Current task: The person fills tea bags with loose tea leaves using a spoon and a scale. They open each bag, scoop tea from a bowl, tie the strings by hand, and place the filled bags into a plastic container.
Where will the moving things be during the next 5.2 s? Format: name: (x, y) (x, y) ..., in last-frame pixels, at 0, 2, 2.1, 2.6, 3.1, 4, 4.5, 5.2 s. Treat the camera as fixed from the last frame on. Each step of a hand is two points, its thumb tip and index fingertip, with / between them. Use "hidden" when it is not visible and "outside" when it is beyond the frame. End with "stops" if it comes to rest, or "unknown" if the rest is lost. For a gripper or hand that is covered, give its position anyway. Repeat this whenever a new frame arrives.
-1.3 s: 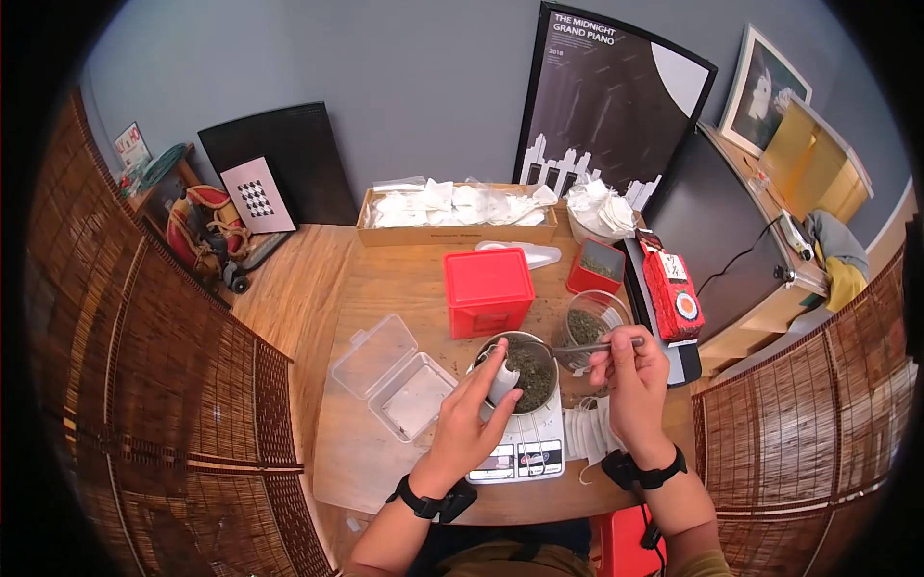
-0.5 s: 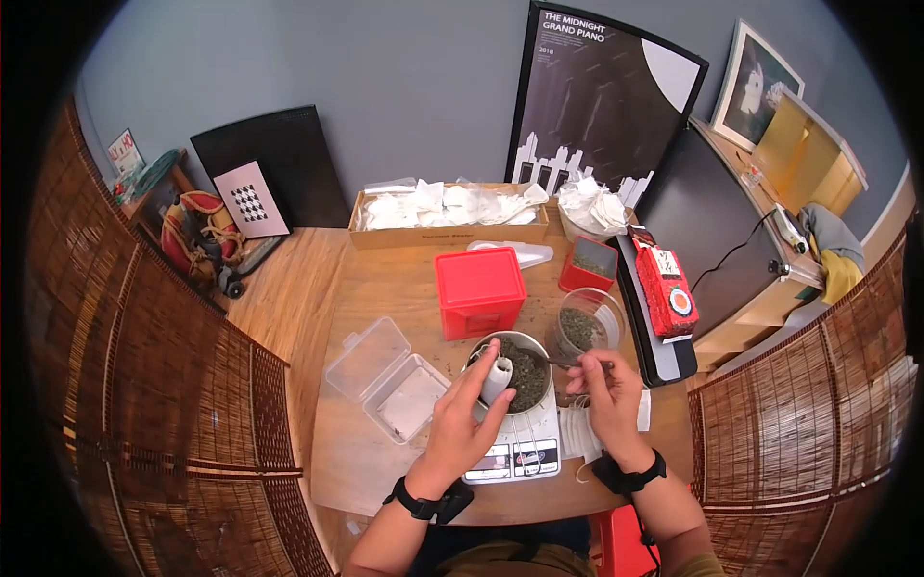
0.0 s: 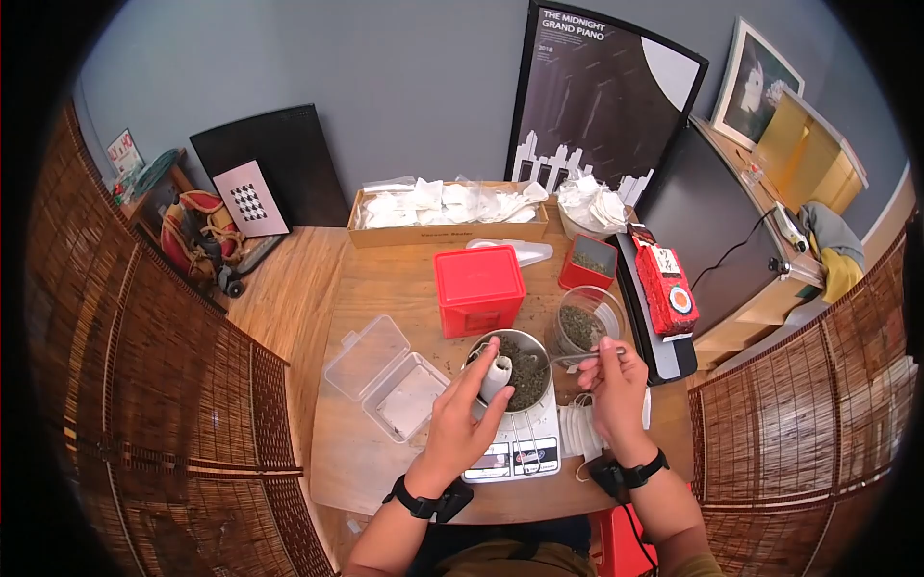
right hand: (605, 340)/(592, 349) (602, 345)/(590, 354) (603, 343)/(591, 352) (617, 326)/(603, 335) (598, 364)/(592, 361) (601, 345)/(589, 351) (622, 323)/(606, 332) (588, 377)/(585, 369)

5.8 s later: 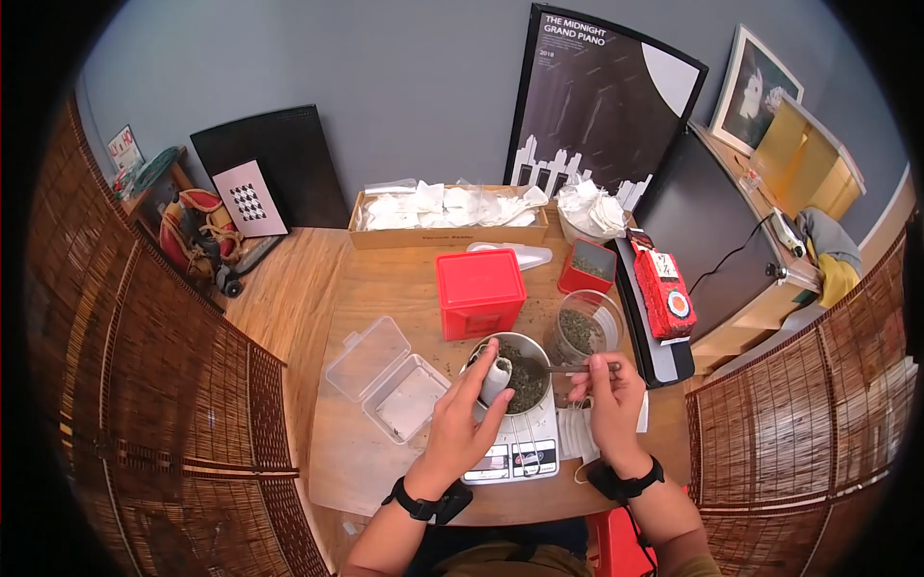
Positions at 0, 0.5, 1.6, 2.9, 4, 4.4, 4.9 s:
metal spoon: (560, 369) (563, 364) (564, 370) (559, 386) (535, 394) stops
right hand: (594, 360)/(585, 362) (608, 345)/(595, 354) (601, 381)/(595, 374) (593, 397)/(586, 386) (541, 429)/(551, 397) (500, 411)/(503, 379) (502, 408)/(502, 382)

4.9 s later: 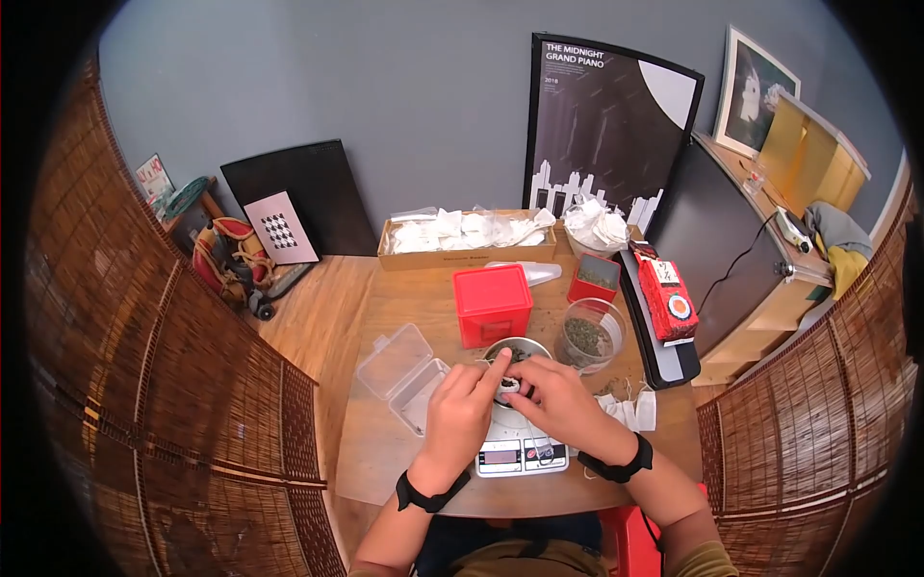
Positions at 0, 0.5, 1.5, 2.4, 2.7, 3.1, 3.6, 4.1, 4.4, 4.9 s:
white drawstring tea bag: (507, 388) (509, 387) (486, 406) (441, 425) (436, 378) stops
left hand: (490, 388)/(502, 356) (483, 391)/(493, 375) (472, 393)/(466, 381) (431, 417)/(428, 403) (384, 406)/(376, 389) (428, 431)/(421, 420) (429, 432)/(424, 429) (435, 428)/(424, 412) (487, 434)/(479, 415) (555, 460)/(552, 441)
right hand: (509, 398)/(509, 376) (512, 397)/(512, 380) (489, 418)/(485, 396) (451, 436)/(445, 423) (451, 367)/(448, 360) (439, 370)/(434, 365) (441, 367)/(438, 364) (514, 363)/(511, 350) (640, 405)/(643, 400) (652, 429)/(657, 420)

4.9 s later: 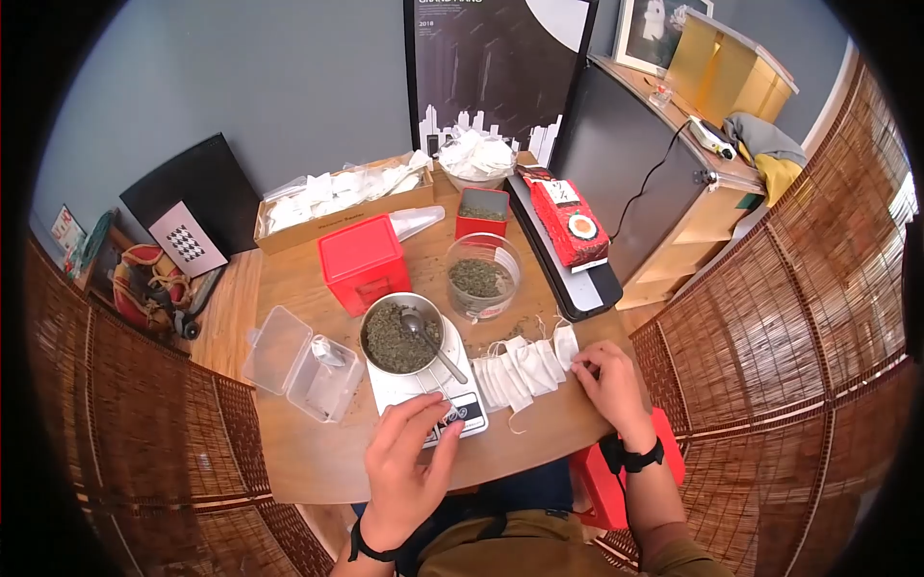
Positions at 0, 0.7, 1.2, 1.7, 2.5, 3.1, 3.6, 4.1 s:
white drawstring tea bag: (566, 348) (519, 408) (470, 387) (415, 362) (409, 364) (390, 363) (398, 369) (412, 401)
left hand: (453, 428)/(442, 408) (484, 416)/(499, 396) (436, 402)/(444, 392) (421, 399)/(418, 386) (395, 393)/(391, 374) (394, 390)/(393, 377) (382, 379)/(385, 371) (387, 395)/(388, 388)
right hand: (577, 367)/(581, 356) (543, 411)/(541, 404) (492, 382)/(491, 367) (433, 403)/(441, 395) (430, 388)/(439, 395) (410, 386)/(411, 390) (439, 366)/(436, 361) (429, 425)/(408, 370)

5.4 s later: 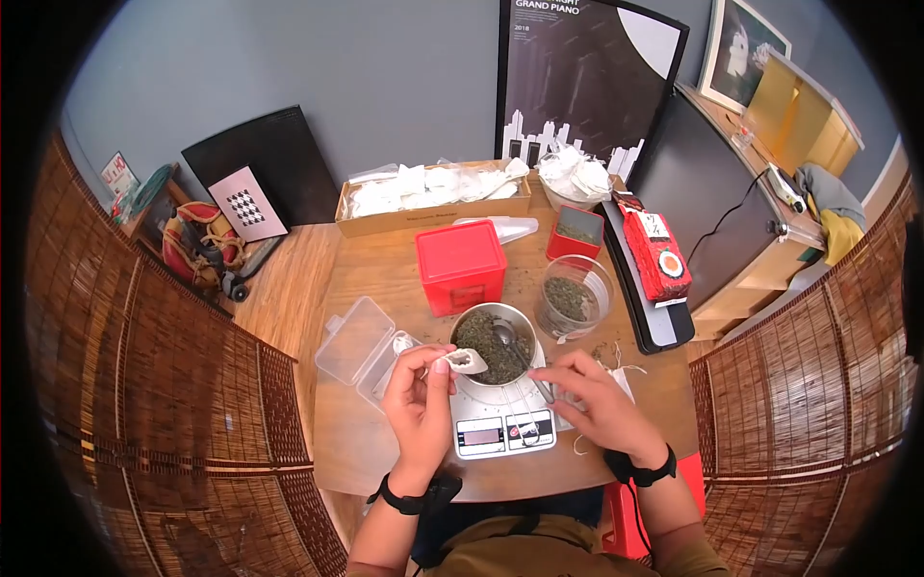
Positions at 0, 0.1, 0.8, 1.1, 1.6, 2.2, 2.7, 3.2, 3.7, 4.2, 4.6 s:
metal spoon: (524, 361) (524, 361) (543, 355) (532, 354) (531, 332) (531, 338) (529, 351) (539, 336) (543, 335) stops
left hand: (442, 364)/(446, 355) (441, 362)/(444, 353) (444, 363)/(446, 355) (445, 364)/(447, 356) (445, 363)/(447, 355) (442, 363)/(444, 356) (436, 359)/(436, 351) (452, 364)/(454, 357) (466, 362)/(469, 354) stops
right hand: (555, 397)/(538, 374) (542, 403)/(525, 381) (563, 334)/(564, 340) (546, 342)/(545, 346) (560, 322)/(555, 323) (547, 328)/(548, 333) (545, 336)/(538, 344) (576, 327)/(571, 331) (577, 330)/(563, 333) (579, 326)/(566, 326) (589, 322)/(575, 322)

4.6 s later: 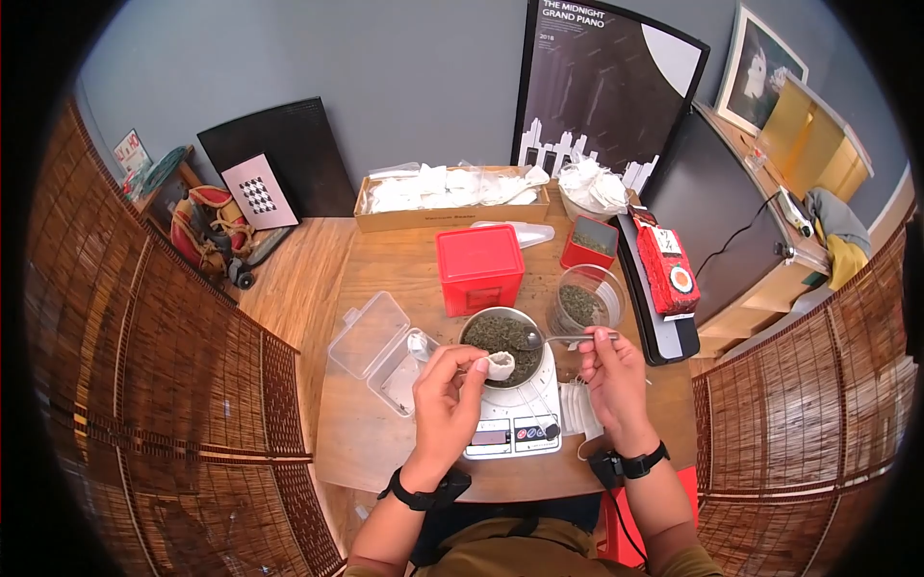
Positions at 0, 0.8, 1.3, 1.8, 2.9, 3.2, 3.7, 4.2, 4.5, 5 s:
right hand: (602, 330)/(588, 330) (606, 316)/(591, 317) (599, 328)/(585, 324) (594, 348)/(583, 337) (572, 354)/(567, 343) (585, 343)/(575, 339) (604, 330)/(591, 328) (604, 322)/(589, 319) (598, 330)/(585, 326) (602, 347)/(590, 337)

